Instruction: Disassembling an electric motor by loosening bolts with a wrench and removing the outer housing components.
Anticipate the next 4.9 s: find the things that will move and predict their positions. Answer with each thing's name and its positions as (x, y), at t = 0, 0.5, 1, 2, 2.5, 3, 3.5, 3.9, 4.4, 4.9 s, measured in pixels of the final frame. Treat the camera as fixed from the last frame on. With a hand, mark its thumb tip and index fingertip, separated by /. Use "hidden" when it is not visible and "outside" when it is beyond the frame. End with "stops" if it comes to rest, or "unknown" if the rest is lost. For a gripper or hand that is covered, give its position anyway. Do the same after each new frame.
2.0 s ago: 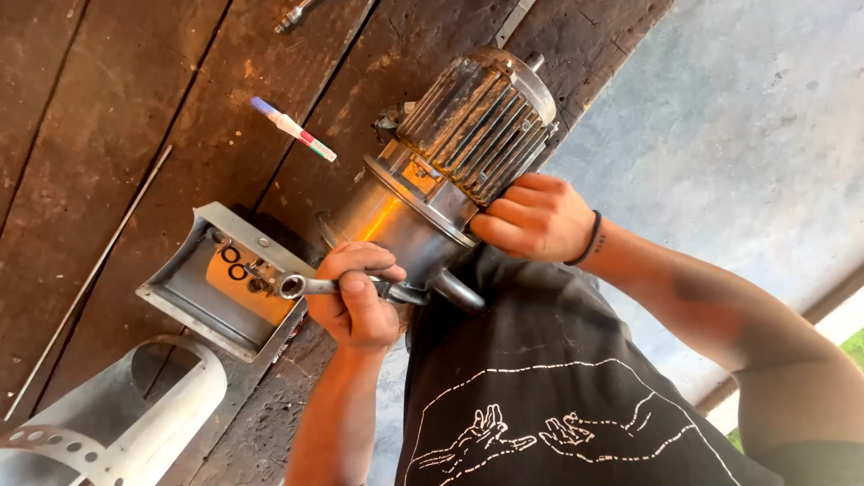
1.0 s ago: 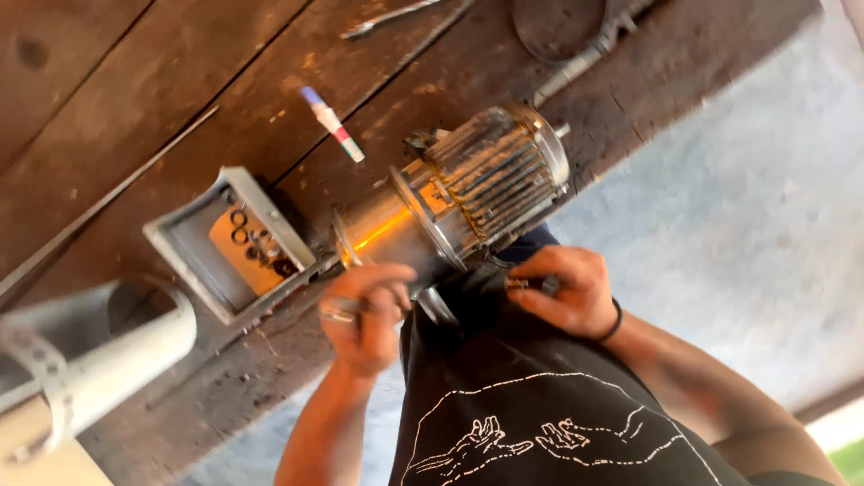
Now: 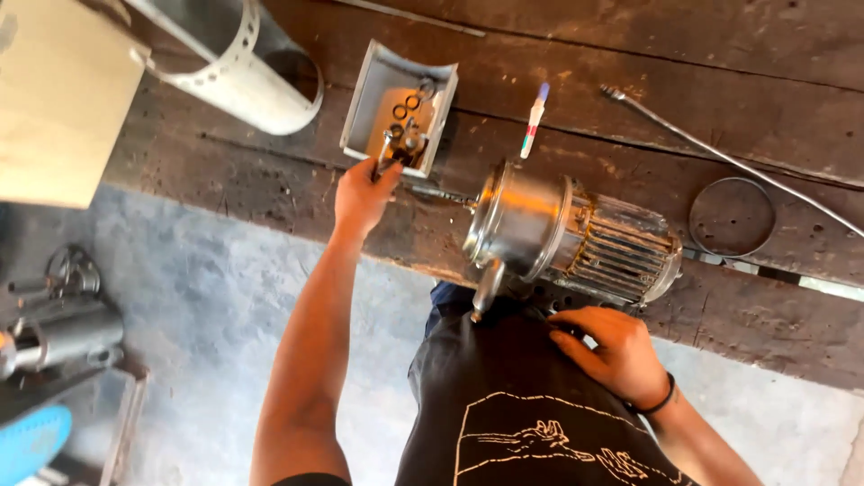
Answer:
electric motor with steel pump housing: (570, 240) (570, 240) (570, 240) (591, 247) (571, 221) (575, 240) (559, 226) (557, 260) (568, 234) (563, 235)
large combination wrench: (382, 157) (473, 168) (478, 178) hidden hidden hidden hidden hidden hidden hidden
slim combination wrench: (570, 328) (565, 316) (667, 306) (751, 277) (703, 222) (798, 278) (695, 224) (662, 255) (732, 166) (631, 165)
left hand: (398, 167)/(383, 188) (490, 174)/(531, 179) (499, 187)/(516, 152) (485, 151)/(466, 190) (469, 170)/(463, 205) (447, 164)/(460, 196) (457, 186)/(461, 218) (460, 213)/(454, 244) (483, 187)/(479, 184) (548, 192)/(542, 148)
right hand: (554, 337)/(554, 320) (543, 319)/(549, 298) (647, 303)/(672, 287) (732, 294)/(725, 282) (691, 236)/(672, 259) (713, 273)/(717, 281) (681, 236)/(670, 263) (662, 261)/(655, 285) (764, 140)/(730, 138) (676, 127)/(633, 140)

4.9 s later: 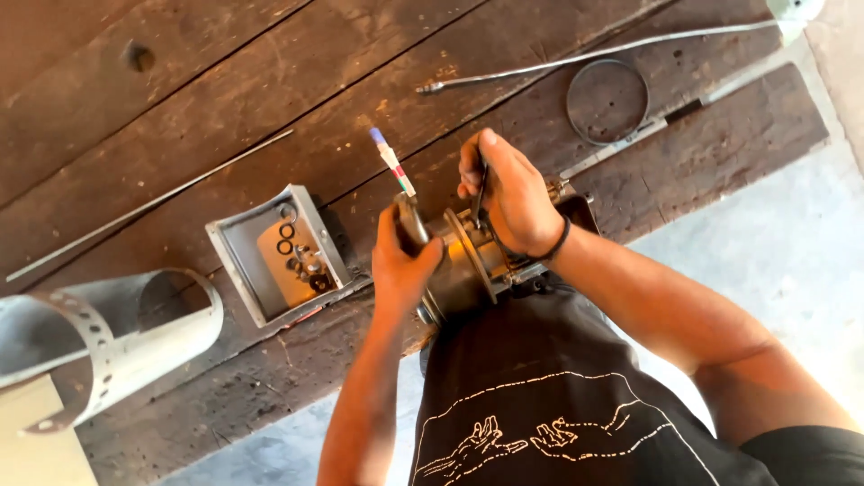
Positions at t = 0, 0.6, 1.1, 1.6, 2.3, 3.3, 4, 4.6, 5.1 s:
electric motor with steel pump housing: (486, 257) (521, 262) (518, 270) (517, 276) (503, 274) (502, 272) (503, 271) (506, 291) (499, 286)
slim combination wrench: (481, 189) (488, 229) (496, 243) (504, 258) hidden (539, 346) (514, 316) (511, 248) (474, 223)
left hand: (442, 242)/(408, 206) (478, 287)/(462, 295) (487, 299)/(468, 307) (472, 310)/(469, 296) (429, 169)/(429, 186) (429, 164)/(431, 180) (425, 161)/(420, 170) (480, 314)/(459, 296) (471, 305)/(455, 292)
right hand: (488, 134)/(465, 168) (480, 177)/(472, 203) (445, 185)/(443, 216) (499, 215)/(485, 243) (483, 225)/(485, 255) (535, 365)/(536, 363) (540, 362)/(521, 350) (513, 234)/(508, 235) (461, 203)/(455, 208)

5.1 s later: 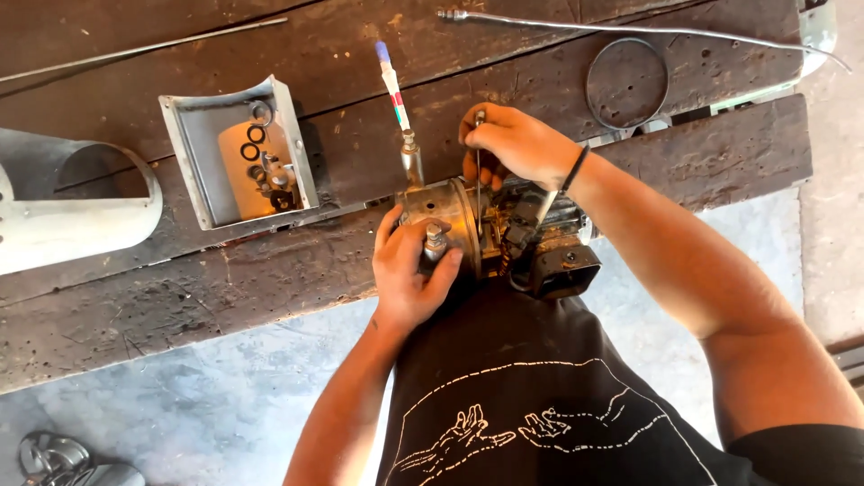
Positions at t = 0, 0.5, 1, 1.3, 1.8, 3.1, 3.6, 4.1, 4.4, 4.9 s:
electric motor with steel pump housing: (493, 232) (491, 229) (492, 232) (491, 234) (486, 214) (495, 233) (483, 234) (489, 241) (486, 237) (491, 243)
slim combination wrench: (478, 165) (484, 178) (485, 165) (486, 176) (579, 222) (512, 171) (505, 175) (499, 178) stops
left hand: (457, 248)/(443, 231) (453, 242)/(437, 227) (456, 244)/(440, 231) (457, 245)/(439, 234) (447, 191)/(423, 174) (450, 230)/(436, 216) (456, 246)/(438, 235) stops
right hand: (470, 139)/(460, 144) (477, 159)/(467, 162) (477, 146)/(469, 151) (471, 188)/(474, 186) (563, 226)/(555, 219) (523, 142)/(515, 145) (484, 255)/(476, 253) (499, 158)/(487, 160) (502, 310)/(491, 307) (493, 148)/(486, 153)

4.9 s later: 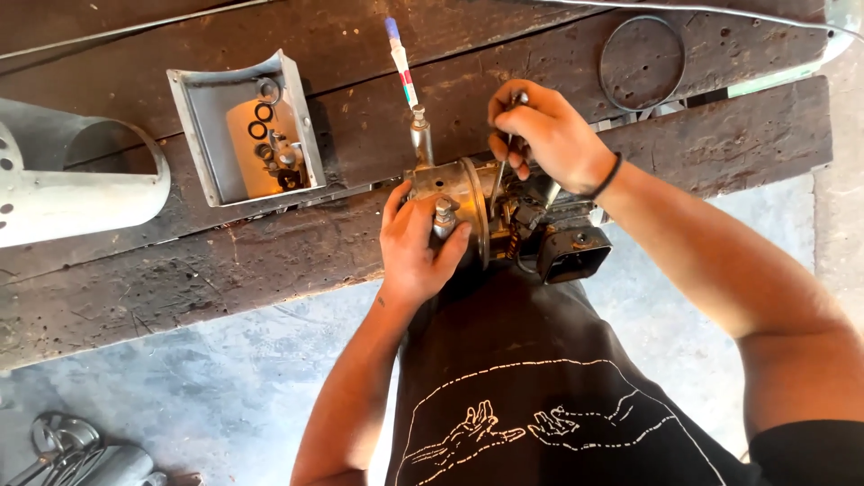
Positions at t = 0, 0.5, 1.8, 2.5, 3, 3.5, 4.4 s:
slim combination wrench: (506, 146) (520, 270) hidden hidden hidden hidden hidden
right hand: (504, 118)/(496, 123) (536, 322)/(519, 315) (490, 229)/(489, 200) (484, 224)/(492, 205) (486, 220)/(492, 201) stops

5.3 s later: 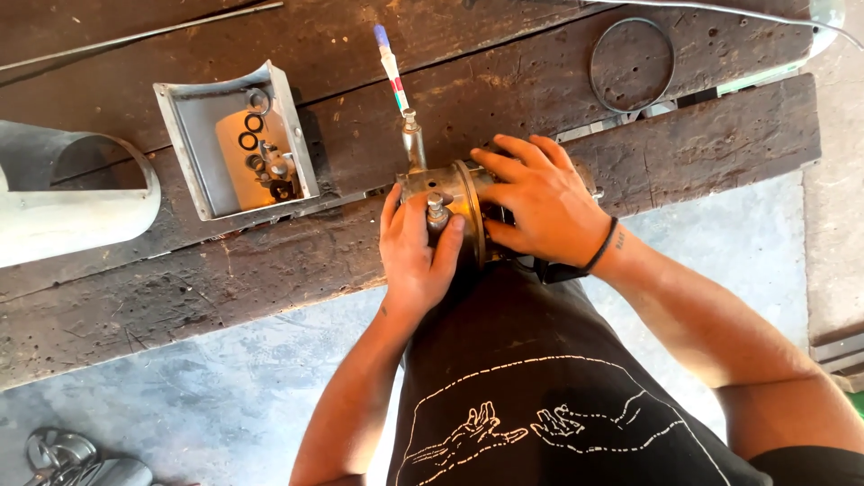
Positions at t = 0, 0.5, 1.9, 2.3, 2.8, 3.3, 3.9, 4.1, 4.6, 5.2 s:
electric motor with steel pump housing: (494, 211) (493, 210) (497, 210) (498, 208) (501, 213) (501, 213) (501, 213) (504, 213) (504, 194) (497, 196)
slim combination wrench: hidden hidden hidden hidden outside outside (596, 89) (569, 137) (515, 105) (521, 239)
left hand: (460, 217)/(444, 203) (459, 217)/(443, 204) (462, 218)/(446, 203) (459, 218)/(443, 198) (387, 81)/(376, 82) outside (535, 136)/(518, 147) (530, 204)/(521, 194) (485, 199)/(477, 143) (490, 217)/(479, 171)
right hand: (487, 229)/(491, 203) (488, 229)/(490, 200) (486, 227)/(491, 204) (489, 226)/(491, 202) (572, 217)/(575, 210) (602, 199)/(606, 195) (632, 141)/(592, 110) (586, 110)/(568, 124) (513, 71)/(510, 94) (527, 259)/(536, 248)

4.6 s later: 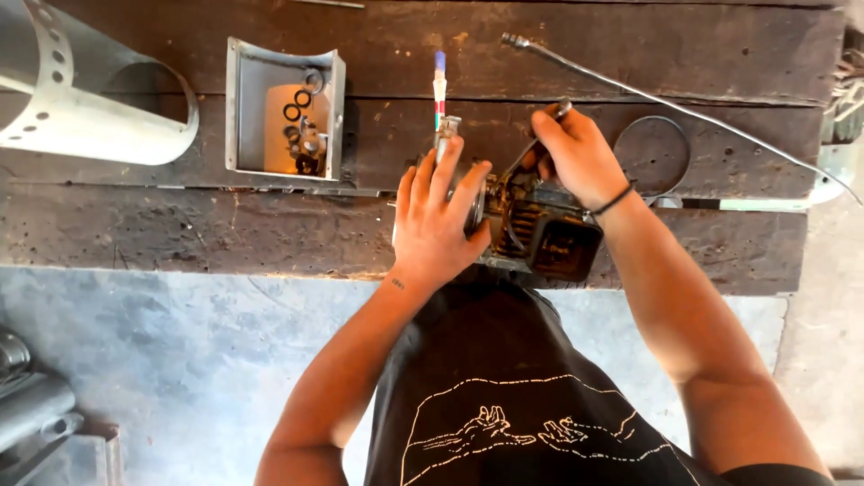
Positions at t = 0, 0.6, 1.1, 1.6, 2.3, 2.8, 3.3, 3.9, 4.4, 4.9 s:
electric motor with steel pump housing: (499, 223) (493, 223) (492, 231) (491, 237) (492, 237) (490, 238) (488, 242) stops
slim combination wrench: (531, 146) (500, 261) (517, 168) (534, 207) (514, 175) (508, 320) hidden hidden hidden hidden
left hand: (481, 218)/(487, 165) (480, 236)/(481, 190) (476, 251)/(478, 220) (474, 256)/(473, 235) (475, 263)/(473, 240) (473, 265)/(470, 245) (467, 276)/(464, 260) (459, 272)/(460, 266) (451, 276)/(457, 269) (464, 235)/(446, 224)
right hand: (537, 117)/(530, 136) (500, 280)/(511, 274) (525, 137)/(519, 150) (518, 223)/(515, 225) (519, 143)/(515, 161) (499, 315)/(495, 303) (492, 214)/(491, 200) (475, 247)/(483, 231) (473, 249)/(486, 236) (477, 255)/(485, 241)

